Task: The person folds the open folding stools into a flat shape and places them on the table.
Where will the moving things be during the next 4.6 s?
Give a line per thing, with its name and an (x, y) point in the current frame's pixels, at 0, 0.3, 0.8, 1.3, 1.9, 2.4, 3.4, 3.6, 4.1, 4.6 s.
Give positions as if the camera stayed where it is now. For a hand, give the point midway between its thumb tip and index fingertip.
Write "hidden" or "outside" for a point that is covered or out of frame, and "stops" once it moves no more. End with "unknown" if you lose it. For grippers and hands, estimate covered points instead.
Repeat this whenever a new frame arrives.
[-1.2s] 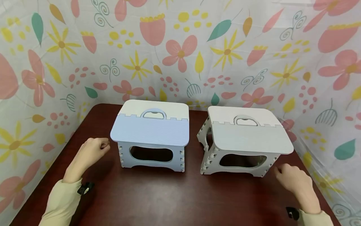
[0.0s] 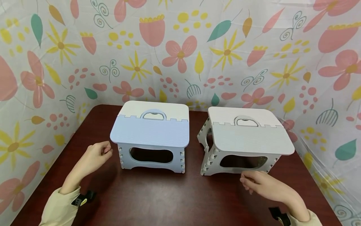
left hand: (114, 152) (114, 152) (118, 153) (123, 157) (125, 160) (125, 160) (126, 159) (131, 158) (136, 158) (137, 156)
right hand: (249, 183) (244, 182) (229, 181) (212, 175) (207, 175) (199, 170) (195, 163) (192, 161) (186, 158) (183, 157)

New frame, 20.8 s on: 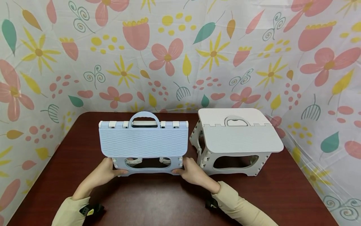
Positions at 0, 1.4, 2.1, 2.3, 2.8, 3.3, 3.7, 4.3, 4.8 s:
left hand: (133, 161) (133, 160) (134, 162) (134, 162) (134, 163) (134, 163) (134, 162) (133, 163) (129, 167)

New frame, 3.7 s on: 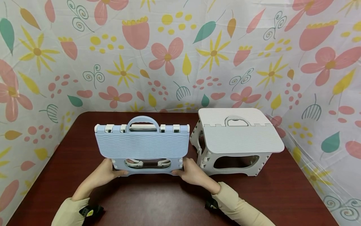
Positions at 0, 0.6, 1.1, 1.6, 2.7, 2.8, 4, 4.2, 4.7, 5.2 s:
left hand: (134, 163) (133, 164) (129, 167) (128, 168) (128, 169) (128, 169) stops

